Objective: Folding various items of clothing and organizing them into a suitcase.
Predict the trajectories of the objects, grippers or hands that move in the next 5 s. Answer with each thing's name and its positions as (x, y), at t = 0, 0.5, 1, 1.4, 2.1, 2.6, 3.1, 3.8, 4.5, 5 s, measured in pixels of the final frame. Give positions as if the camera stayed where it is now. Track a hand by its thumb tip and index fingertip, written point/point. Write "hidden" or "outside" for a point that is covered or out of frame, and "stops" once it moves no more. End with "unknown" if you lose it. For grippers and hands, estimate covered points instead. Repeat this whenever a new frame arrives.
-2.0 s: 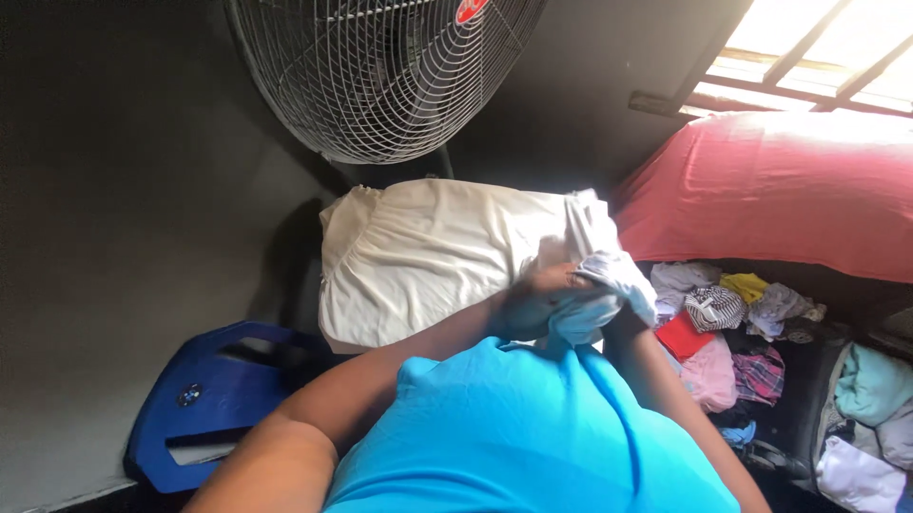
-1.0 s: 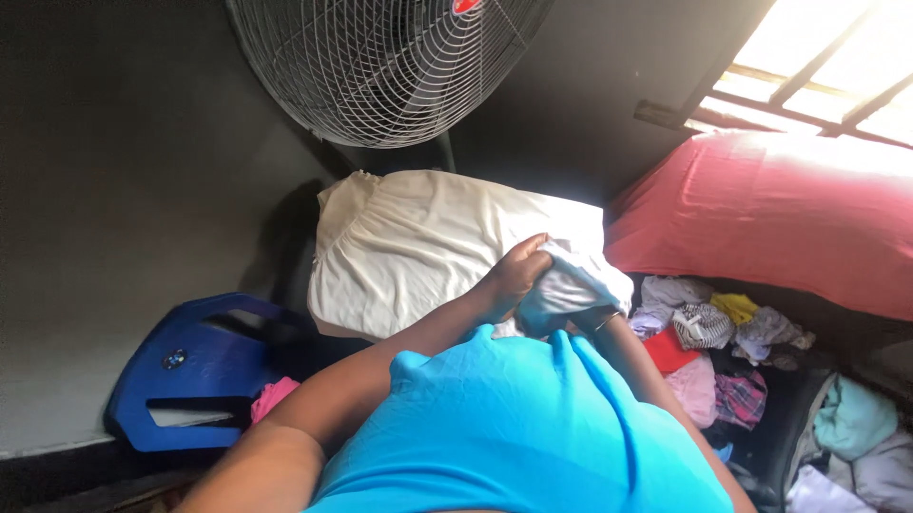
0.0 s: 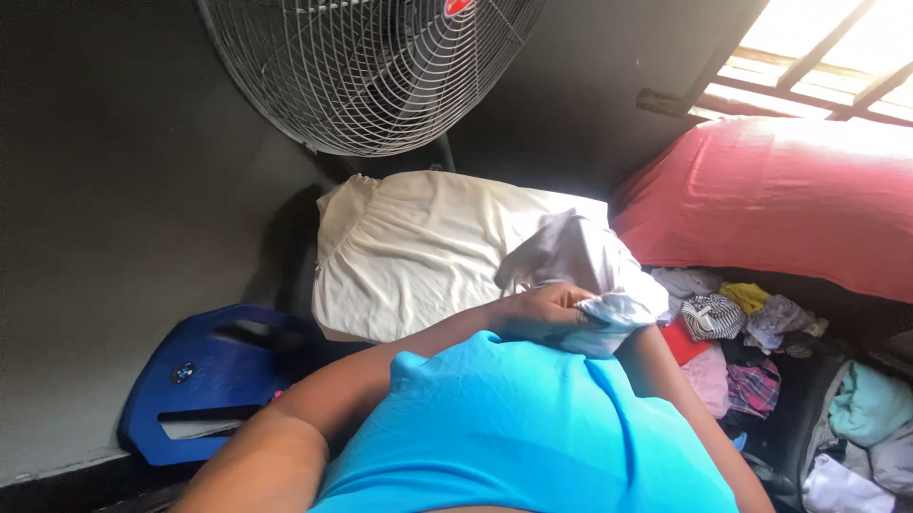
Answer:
white patterned pants: (588, 278) (597, 277) (567, 268) (492, 263) (569, 269) (563, 272) (630, 281) (625, 291) (616, 307) (603, 269)
left hand: (590, 322)/(611, 317) (565, 270)/(572, 272) (413, 180)/(440, 168) (430, 168)/(461, 155) (567, 305)/(564, 227) (572, 245)/(577, 256) (605, 330)/(635, 323) (589, 284)/(601, 272) (608, 334)/(633, 320) (553, 262)/(569, 234)
right hand: (572, 301)/(570, 258) (569, 305)/(566, 266) (694, 327)/(673, 304) (706, 332)/(702, 336) (608, 236)/(605, 215) (611, 242)/(586, 240) (604, 256)/(589, 251) (625, 274)/(624, 269) (586, 269)/(578, 256) (583, 279)/(575, 259)

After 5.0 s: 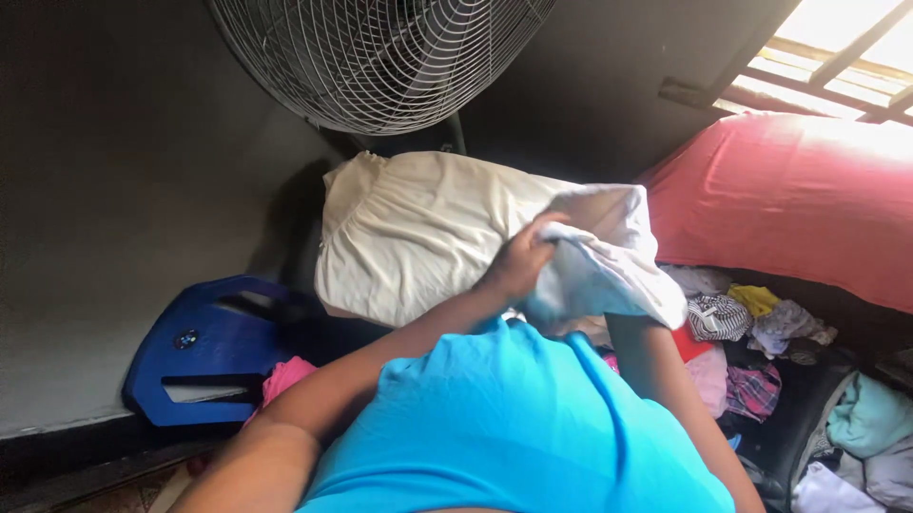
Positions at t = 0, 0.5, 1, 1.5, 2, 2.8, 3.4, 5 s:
white patterned pants: (602, 259) (598, 277) (622, 269) (590, 278) (599, 285) (577, 291) (580, 279) (643, 227)
left hand: (550, 249)/(569, 221) (559, 235)/(576, 209) (603, 298)/(633, 286) (548, 240)/(563, 223) (557, 267)/(573, 243) (545, 243)/(551, 227) (420, 147)/(446, 141) (486, 153)/(465, 162)
right hand: (582, 269)/(576, 248) (608, 279)/(604, 254) (611, 279)/(618, 267) (590, 280)/(594, 262) (596, 316)/(600, 293) (581, 304)/(580, 275) (776, 405)/(782, 389) unknown

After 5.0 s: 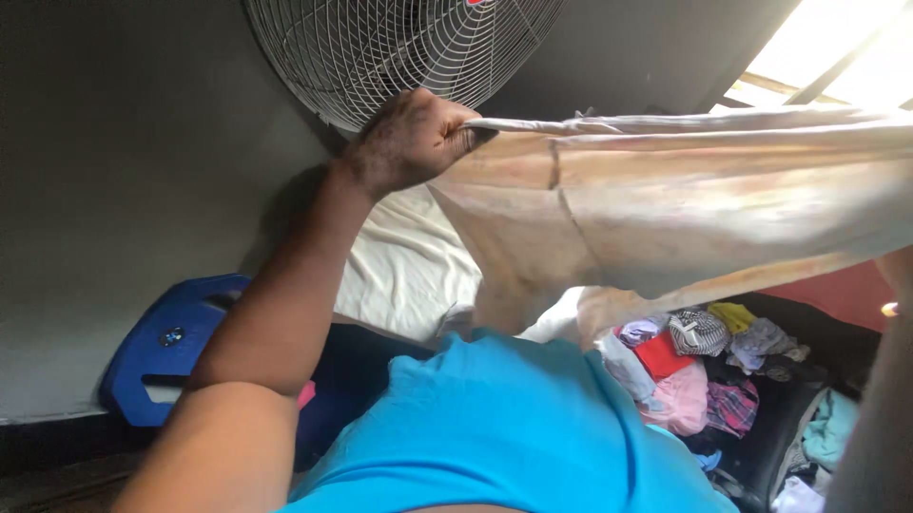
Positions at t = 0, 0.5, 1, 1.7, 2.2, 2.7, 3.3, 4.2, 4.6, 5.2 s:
white patterned pants: (628, 207) (604, 207) (608, 218) (630, 222) (753, 201) (688, 230) (551, 235) (548, 232) (517, 295) (521, 286)
left hand: (487, 135)/(467, 145) (454, 100)/(460, 57) (516, 124)/(507, 132) (589, 190)/(610, 108) (587, 324)/(618, 306) (587, 266)/(591, 271) (560, 195)/(574, 192) (524, 209)/(535, 186) (479, 349)/(456, 343) (504, 333)/(504, 324)

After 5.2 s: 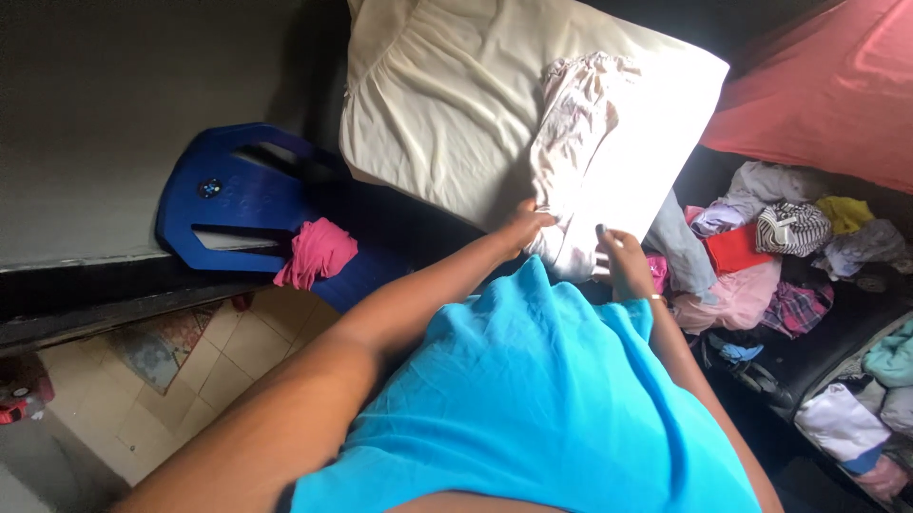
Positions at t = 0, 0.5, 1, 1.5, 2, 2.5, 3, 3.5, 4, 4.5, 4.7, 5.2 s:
white patterned pants: (582, 164) (573, 140) (565, 92) (557, 136) (546, 158) (625, 212) (829, 320) outside outside outside stops
black-and-white striped pants: (793, 229) (793, 229) (793, 229) (793, 229) (793, 229) (793, 229) (793, 229) (793, 229) (793, 229) (793, 229) (793, 229) (826, 219)
left hand: (553, 219)/(554, 207) (547, 159)/(566, 159) (535, 138)/(557, 120) (524, 174)/(507, 166) (547, 154)/(559, 160) (616, 198)/(630, 194) (827, 280)/(797, 266) (841, 306)/(828, 296) (779, 307)/(776, 300) (771, 297)/(769, 291) (761, 288)/(759, 283) (744, 251)/(743, 249)
right hand: (600, 232)/(601, 238) (615, 164)/(619, 151) (596, 168)/(601, 163) (555, 192)/(588, 196) (563, 189)/(573, 180) (604, 224)/(636, 197) (810, 319)/(854, 326) outside outside (902, 328)/outside (824, 264)/(823, 263) (789, 235)/(789, 226)

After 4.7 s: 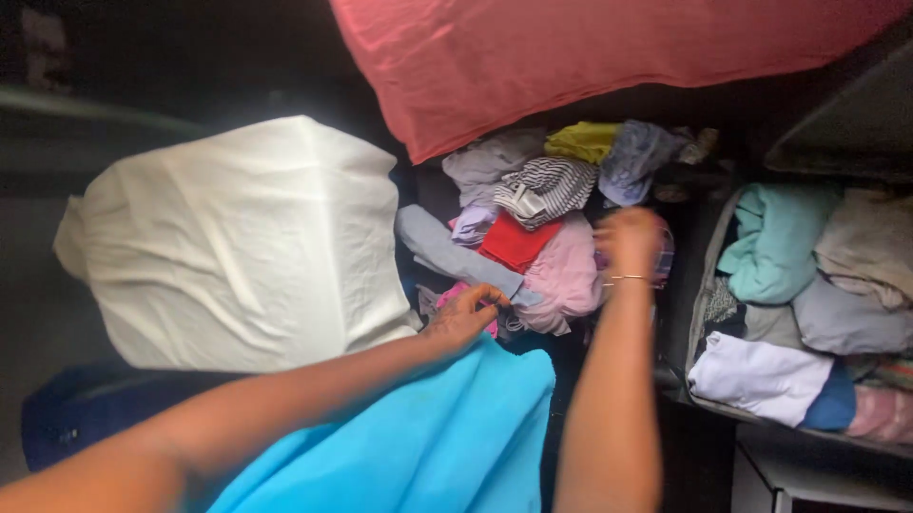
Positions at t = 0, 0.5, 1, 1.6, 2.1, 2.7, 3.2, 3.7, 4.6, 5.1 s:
black-and-white striped pants: (544, 190) (535, 189) (171, 351) outside outside outside outside outside outside outside
left hand: (495, 311)/(504, 300) (406, 306)/(418, 297) (152, 323)/(190, 260) outside outside outside outside outside outside outside
right hand: (618, 210)/(619, 209) (521, 223)/(514, 213) (163, 366)/(171, 303) outside outside outside outside outside outside outside

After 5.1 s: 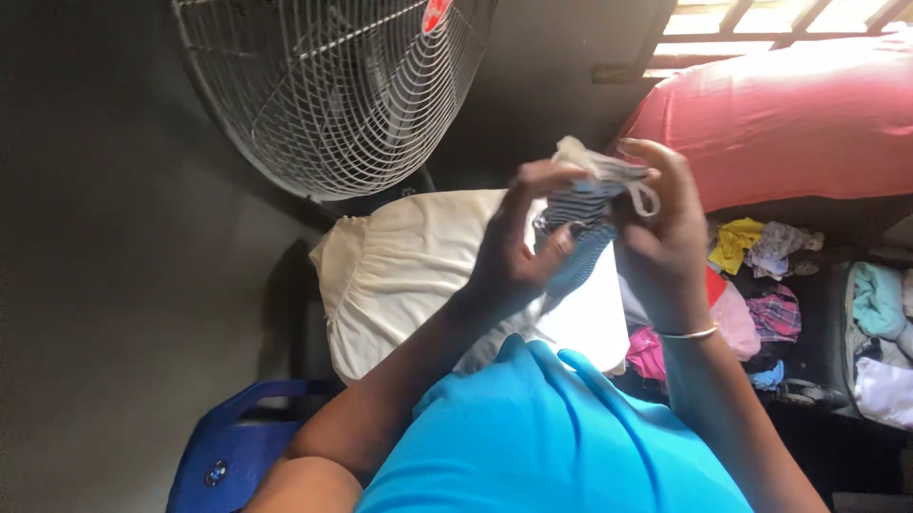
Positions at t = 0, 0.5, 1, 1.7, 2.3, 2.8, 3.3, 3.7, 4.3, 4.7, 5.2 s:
black-and-white striped pants: (582, 214) (579, 211) (592, 203) (554, 300) (548, 294) (542, 294) (544, 298) (550, 303) (546, 283) (541, 296) (613, 321)
left hand: (566, 238)/(569, 182) (534, 237)/(546, 231) (542, 200)/(555, 184) (527, 331)/(540, 324) (518, 301)/(501, 290) (511, 329)/(494, 319) (530, 319)/(533, 313) (536, 306)/(554, 288) (536, 282)/(534, 282) (520, 279)/(543, 281) (620, 299)/(612, 282)
right hand: (607, 203)/(628, 147) (640, 181)/(627, 143) (658, 158)/(652, 128) (602, 340)/(584, 315) (577, 311)/(594, 292) (543, 344)/(549, 349) (546, 334)/(544, 334) (562, 316)/(585, 270) (548, 308)/(544, 284) (555, 302)/(554, 282) (619, 331)/(620, 298)

